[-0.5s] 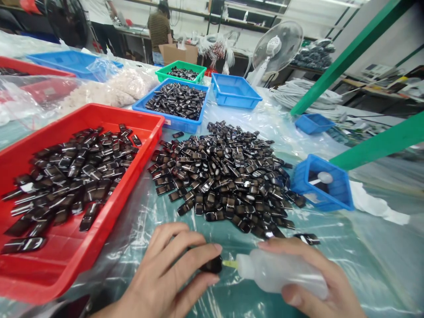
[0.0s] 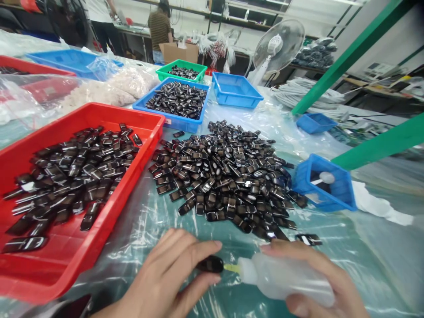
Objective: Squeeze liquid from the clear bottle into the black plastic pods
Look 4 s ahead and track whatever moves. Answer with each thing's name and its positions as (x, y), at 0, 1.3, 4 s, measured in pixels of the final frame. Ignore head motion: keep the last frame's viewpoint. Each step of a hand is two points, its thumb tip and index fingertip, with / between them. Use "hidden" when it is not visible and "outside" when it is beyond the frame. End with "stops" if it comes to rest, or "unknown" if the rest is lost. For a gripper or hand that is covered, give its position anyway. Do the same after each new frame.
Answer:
clear squeeze bottle with yellow nozzle: (285, 278) (287, 275) (246, 233)
black plastic pod: (210, 264) (214, 260) (217, 273)
left hand: (217, 275)/(220, 248) (206, 269)/(218, 244) (209, 277)/(228, 259)
right hand: (283, 295)/(266, 252) (284, 287)/(267, 250) (246, 297)/(242, 288)

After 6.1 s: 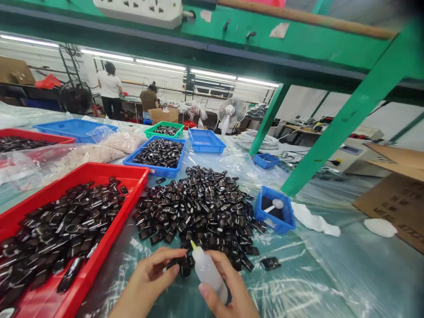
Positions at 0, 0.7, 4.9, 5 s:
clear squeeze bottle with yellow nozzle: (209, 274) (216, 271) (231, 288) (230, 287)
black plastic pod: (176, 262) hidden (182, 285) (183, 287)
left hand: (179, 262)/(186, 253) (176, 262)/(178, 291) (176, 290)/(186, 276) (176, 291)/(187, 276)
right hand: (203, 283)/(201, 257) (211, 275)/(208, 255) (229, 301)/(224, 276) (230, 299)/(223, 276)

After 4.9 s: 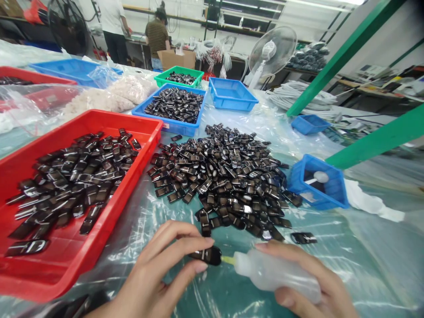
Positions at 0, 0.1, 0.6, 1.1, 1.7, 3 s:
clear squeeze bottle with yellow nozzle: (276, 273) (274, 272) (239, 242) (242, 233) stops
black plastic pod: (207, 255) (208, 257) (196, 230) (190, 226) (204, 258) hidden
left hand: (200, 258)/(212, 246) (200, 259)/(213, 247) (188, 236)/(198, 224) (187, 230)/(197, 221) (196, 260)/(210, 248) (145, 206)/(155, 177)
right hand: (269, 283)/(258, 252) (270, 281)/(258, 252) (239, 248)/(232, 225) (214, 288)/(199, 284) (242, 275)/(234, 282) (325, 275)/(301, 254)

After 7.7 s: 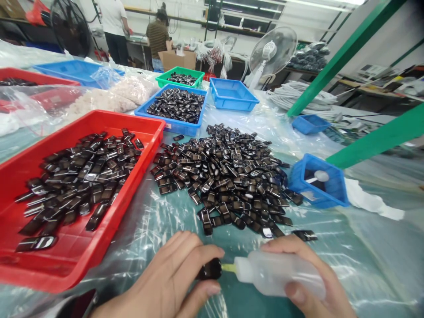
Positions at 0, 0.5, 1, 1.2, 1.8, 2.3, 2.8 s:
clear squeeze bottle with yellow nozzle: (279, 274) (266, 239) (240, 232) stops
black plastic pod: (209, 269) (179, 228) (170, 224) (176, 229) (199, 254) (209, 280) hidden
left hand: (217, 281)/(221, 255) (178, 235)/(196, 221) (166, 227)/(187, 218) (174, 231)/(191, 226) (200, 261)/(213, 242) (215, 296)/(225, 266) unknown
right hand: (289, 281)/(264, 255) (264, 247)/(255, 224) (235, 256)/(232, 249) (203, 260)/(192, 256) (205, 275)/(203, 283) (226, 289)/(231, 281) outside/(226, 282)

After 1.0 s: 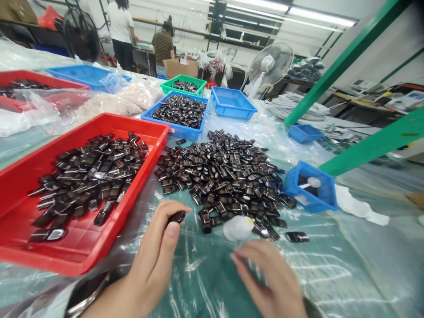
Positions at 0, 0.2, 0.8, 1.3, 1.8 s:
black plastic pod: (176, 217) (181, 222) (201, 245) (210, 266) hidden
left hand: (173, 219)/(191, 213) (179, 223)/(194, 220) (202, 251)/(214, 235) (215, 278)/(224, 256) unknown
right hand: (233, 251)/(230, 244) (203, 254)/(193, 251) (206, 266)/(204, 271) (225, 272)/(230, 266) (231, 306)/(225, 270)

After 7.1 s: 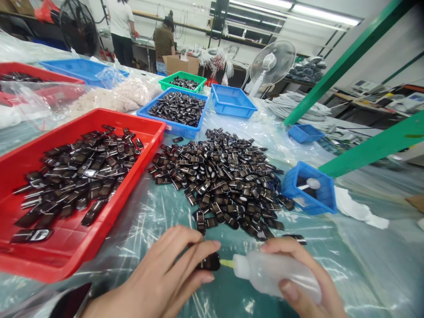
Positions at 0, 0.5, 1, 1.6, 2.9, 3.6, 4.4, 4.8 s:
clear squeeze bottle with yellow nozzle: hidden (230, 229) (228, 231) (228, 231) (228, 231) (234, 225) (240, 225) (228, 240)
black plastic pod: (208, 262) (174, 219) (172, 212) (187, 245) hidden hidden hidden hidden
left hand: (204, 268)/(216, 246) (169, 223)/(187, 204) (168, 216)/(183, 199) (182, 252)/(197, 226) unknown

